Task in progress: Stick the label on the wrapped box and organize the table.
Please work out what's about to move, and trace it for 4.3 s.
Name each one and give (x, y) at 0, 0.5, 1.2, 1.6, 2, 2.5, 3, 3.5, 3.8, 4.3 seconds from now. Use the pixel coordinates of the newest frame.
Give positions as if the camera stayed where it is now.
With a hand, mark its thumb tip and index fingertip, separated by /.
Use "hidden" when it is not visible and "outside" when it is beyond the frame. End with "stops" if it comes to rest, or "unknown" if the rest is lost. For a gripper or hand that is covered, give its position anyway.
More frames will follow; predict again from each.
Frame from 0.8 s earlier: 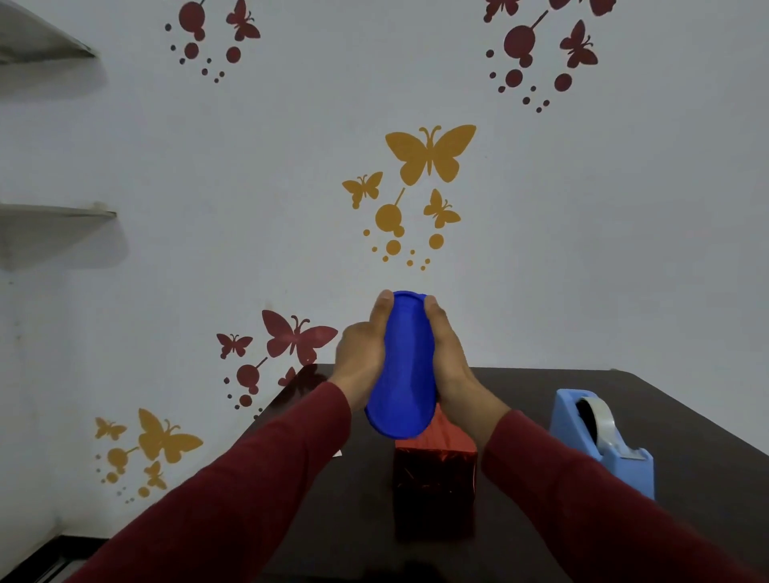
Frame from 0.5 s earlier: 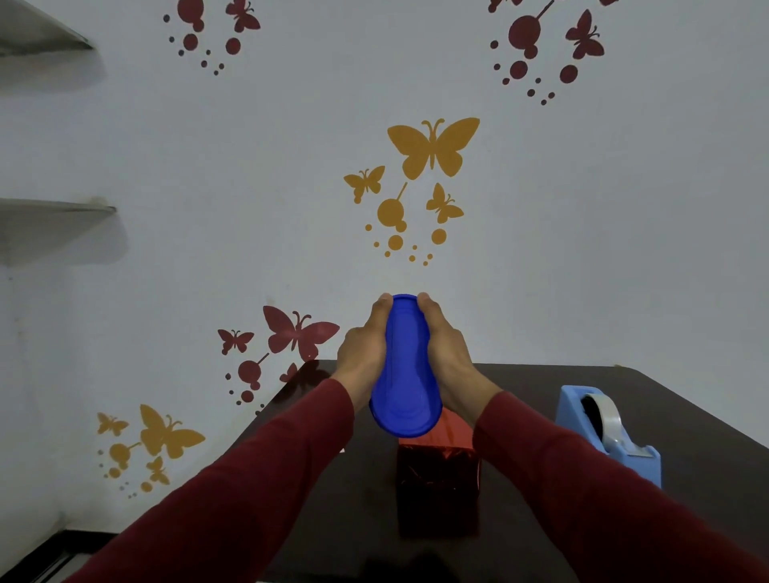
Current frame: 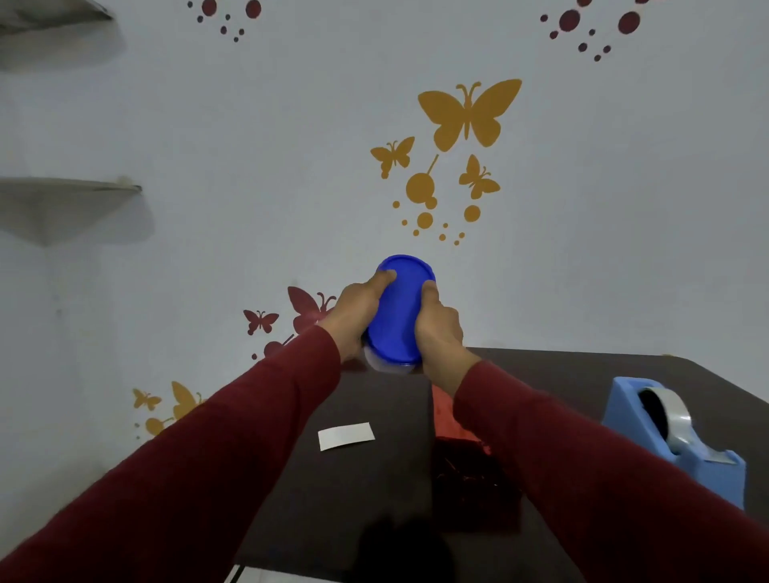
plastic container with blue lid: (398, 315) (342, 342) (341, 353) stops
light blue tape dispenser: (670, 442) (670, 442) (670, 442) (670, 442) (630, 435) outside outside outside stops
red wrapped box: (463, 435) (463, 435) (463, 435) (463, 435) (463, 435) (463, 435) (463, 435) (463, 435) (463, 435) (499, 368)
left hand: (391, 274)/(393, 294) (324, 331)/(327, 332) (344, 307)/(352, 314) (527, 330)/(531, 332) (636, 372)/(647, 401) outside outside (627, 360)/(633, 347) (447, 388)/(425, 376) (480, 367)/(492, 367)
right hand: (425, 279)/(409, 314) (354, 336)/(358, 338) (378, 324)/(377, 321) (536, 344)/(533, 332) (649, 484)/(737, 438) outside outside (693, 419)/(703, 390) (510, 418)/(528, 402) (522, 370)/(515, 370)

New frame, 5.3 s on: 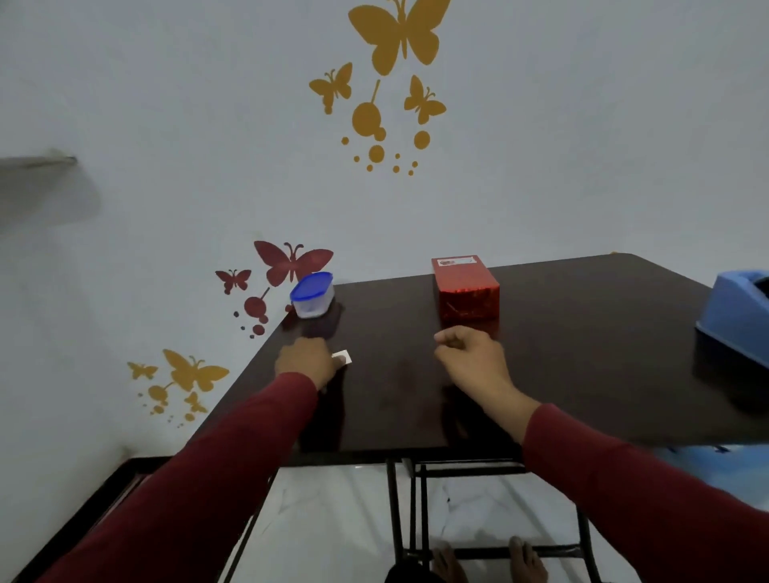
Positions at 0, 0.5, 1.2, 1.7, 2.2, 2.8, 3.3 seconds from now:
white label backing paper: (340, 358) (462, 319) (573, 242) (667, 158) outside outside hidden
left hand: (342, 358)/(321, 368) (457, 325)/(459, 312) (563, 233)/(570, 229) (656, 165)/(658, 153) outside outside (713, 336)/(703, 340)
right hand: (441, 349)/(433, 341) (470, 329)/(464, 315) (574, 244)/(579, 233) (682, 154)/(676, 147) outside outside outside/(768, 341)

